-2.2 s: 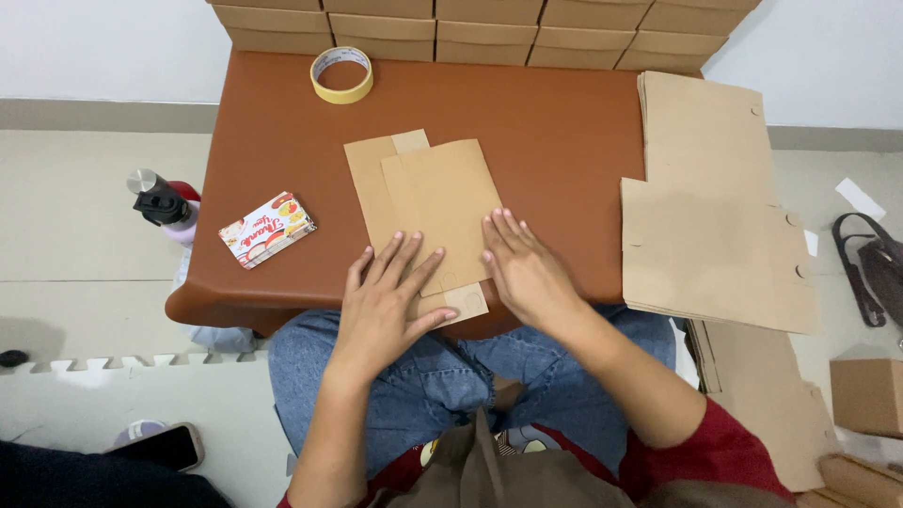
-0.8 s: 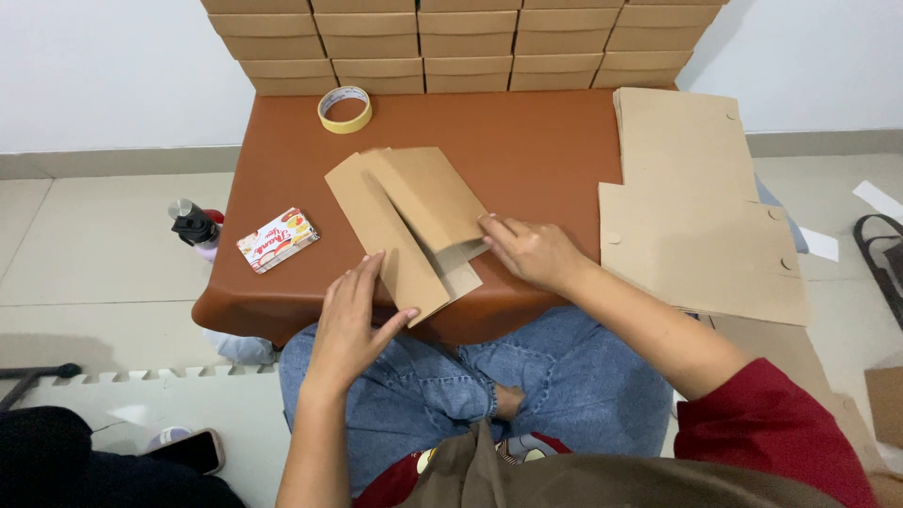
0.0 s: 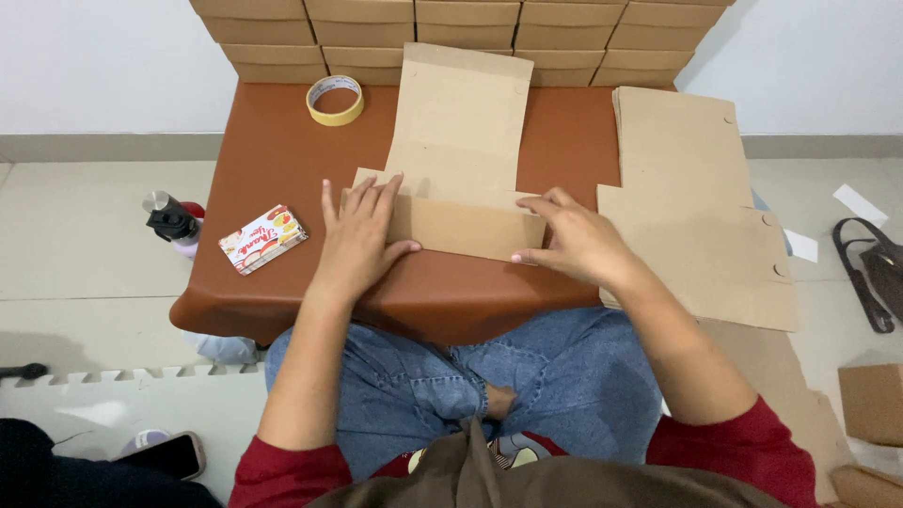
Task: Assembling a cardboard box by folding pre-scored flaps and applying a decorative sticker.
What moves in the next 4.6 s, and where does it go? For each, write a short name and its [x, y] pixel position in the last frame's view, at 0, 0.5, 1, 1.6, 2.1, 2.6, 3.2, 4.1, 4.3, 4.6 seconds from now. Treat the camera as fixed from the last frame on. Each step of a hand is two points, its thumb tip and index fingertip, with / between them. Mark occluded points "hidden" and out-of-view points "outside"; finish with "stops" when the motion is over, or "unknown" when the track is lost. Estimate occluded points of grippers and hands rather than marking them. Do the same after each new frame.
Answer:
brown cardboard box blank: [454, 167] [454, 182] [456, 190] [453, 188] [452, 184] [444, 180] stops
left hand: [413, 250]/[400, 176] [419, 289]/[431, 281] [507, 294]/[494, 249] [484, 284]/[490, 267] [500, 260]/[490, 231] [497, 258]/[481, 198] [496, 256]/[482, 225] [417, 318]/[363, 283] [463, 329]/[424, 278] [462, 315]/[438, 270]
right hand: [524, 258]/[525, 207] [563, 282]/[549, 271] [536, 292]/[533, 267] [500, 301]/[497, 259] [509, 259]/[548, 206] [514, 262]/[502, 213] [500, 206]/[481, 172] [484, 277]/[481, 242] [486, 277]/[481, 239] [497, 281]/[458, 257]

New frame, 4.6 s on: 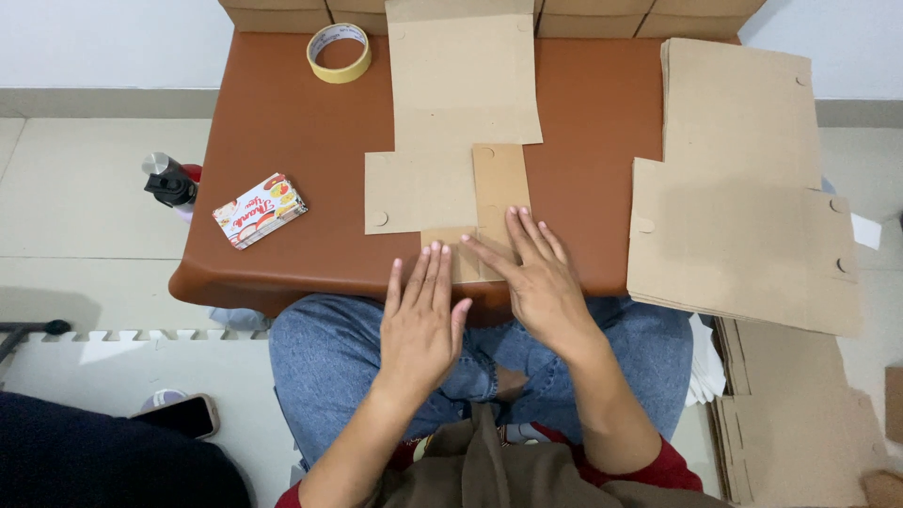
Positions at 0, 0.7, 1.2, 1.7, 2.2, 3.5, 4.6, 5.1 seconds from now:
brown cardboard box blank: [459, 148] [460, 151] [469, 145] [471, 141] [473, 150] [467, 187] stops
left hand: [470, 299]/[448, 249] [444, 251]/[352, 182] [450, 245]/[419, 158] [465, 201]/[459, 155] [504, 213]/[492, 158] [518, 247]/[493, 194] stops
right hand: [511, 263]/[470, 236] [506, 266]/[463, 251] [507, 267]/[464, 250] [473, 292]/[470, 250] [478, 303]/[468, 265] [523, 171]/[500, 153] [504, 151]/[502, 95] [484, 94]/[496, 77]

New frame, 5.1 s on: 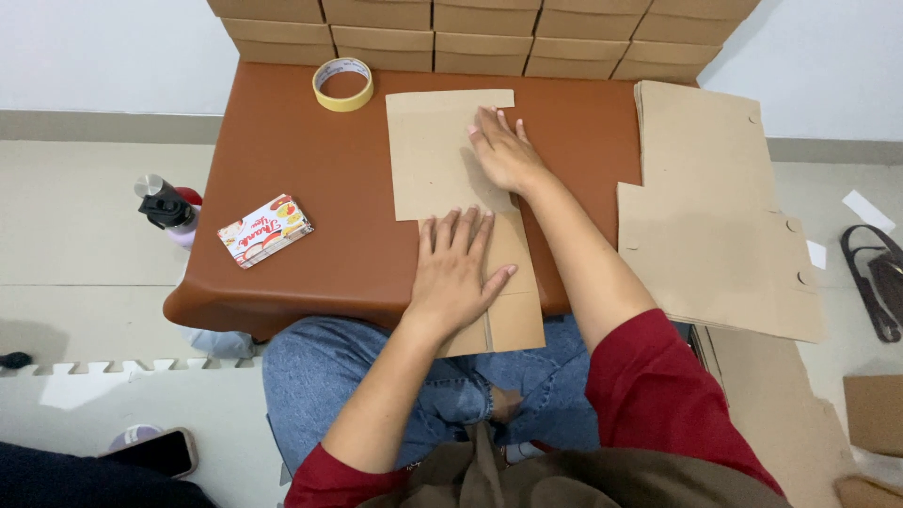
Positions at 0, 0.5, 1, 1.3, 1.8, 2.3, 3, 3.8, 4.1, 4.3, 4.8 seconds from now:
brown cardboard box blank: [454, 212] [456, 214] [456, 215] [456, 217] [456, 211] [458, 214] [453, 215] [455, 218] [458, 219] [459, 218] [448, 230]
left hand: [514, 267]/[489, 218] [513, 268]/[487, 218] [511, 267]/[482, 213] [511, 267]/[482, 214] [457, 234]/[448, 192] [466, 231]/[424, 175] [425, 183]/[384, 135] [408, 130]/[394, 96] [411, 128]/[385, 87] [405, 127]/[398, 79] [407, 122]/[408, 101]
right hand: [474, 127]/[482, 112] [491, 125]/[514, 104] [488, 120]/[491, 96] [484, 114]/[492, 90] [503, 132]/[506, 139] [480, 270]/[499, 217] [477, 270]/[496, 218] [478, 273]/[498, 221] [481, 272]/[499, 220] [481, 268]/[502, 216] [495, 399]/[492, 284]

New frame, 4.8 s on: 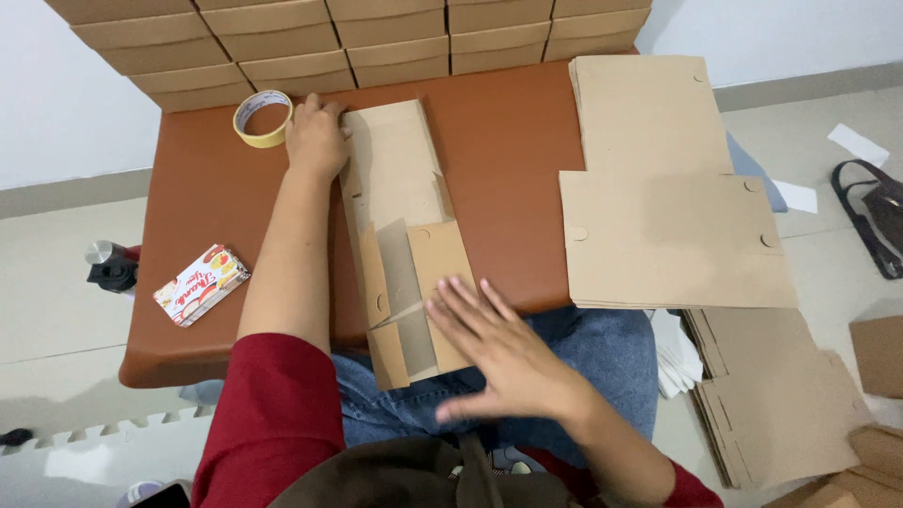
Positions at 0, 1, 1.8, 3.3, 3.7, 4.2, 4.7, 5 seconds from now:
brown cardboard box blank: [404, 237] [411, 237] [411, 244] [398, 245] [421, 238] [435, 242] [411, 235] [405, 233]
left hand: [341, 133]/[338, 111] [342, 283]/[308, 228] [518, 289]/[516, 292] [512, 286]/[508, 296] [501, 300]/[504, 292] [440, 317]/[450, 327] [469, 368]/[445, 338] [472, 353]/[448, 322]
right hand: [437, 422]/[426, 301] [594, 201]/[571, 187] [528, 271]/[520, 274] [524, 283]/[517, 283] [528, 302]/[525, 298] [600, 267]/[568, 266] [492, 321]/[460, 312] [476, 304]/[456, 276]

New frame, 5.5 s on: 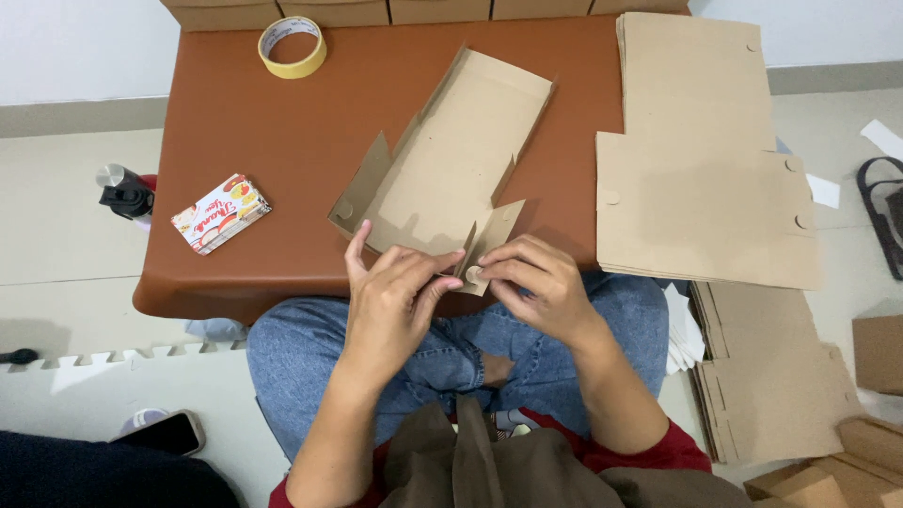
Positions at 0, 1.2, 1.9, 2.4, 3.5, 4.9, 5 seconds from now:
brown cardboard box blank: [449, 169] [448, 169] [438, 169] [434, 166] [431, 156] [437, 151] [436, 143]
left hand: [461, 281]/[460, 258] [458, 290]/[456, 290] [417, 248]/[431, 243] [426, 247]/[433, 246] [428, 251]/[430, 252] [434, 243]/[425, 233] [434, 244]/[421, 235]
right hand: [487, 269]/[484, 277] [466, 266]/[482, 275] [502, 208]/[495, 200] [460, 225]/[468, 222] [442, 227]/[444, 223] [432, 213]/[449, 217] [438, 211]/[451, 220]

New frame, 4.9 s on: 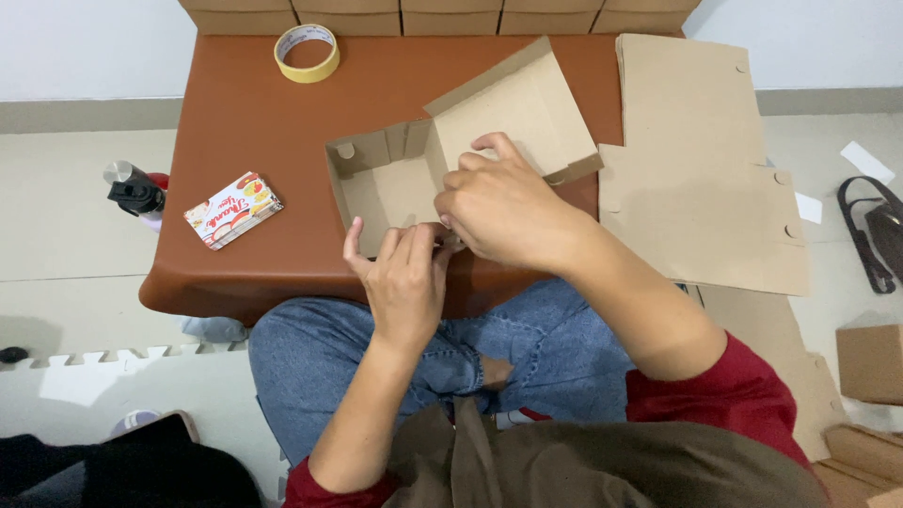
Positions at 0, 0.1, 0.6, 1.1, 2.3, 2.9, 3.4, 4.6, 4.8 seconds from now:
brown cardboard box blank: [451, 158] [450, 151] [457, 156] [454, 151] [461, 130] [446, 157] [452, 159] [458, 147] [443, 160]
left hand: [445, 246]/[438, 236] [445, 247]/[434, 238] [455, 246]/[441, 239] [441, 241]/[433, 239] [388, 199]/[421, 169] [468, 215]/[464, 213] [472, 210]/[470, 214] [459, 205]/[456, 205] [465, 209]/[460, 213]
right hand: [446, 216]/[461, 221] [450, 216]/[463, 224] [463, 232]/[453, 218] [438, 212]/[432, 206] [468, 235]/[462, 221] [536, 229]/[531, 229] [483, 235]/[486, 246] [479, 224]/[485, 230] [485, 225]/[492, 232]

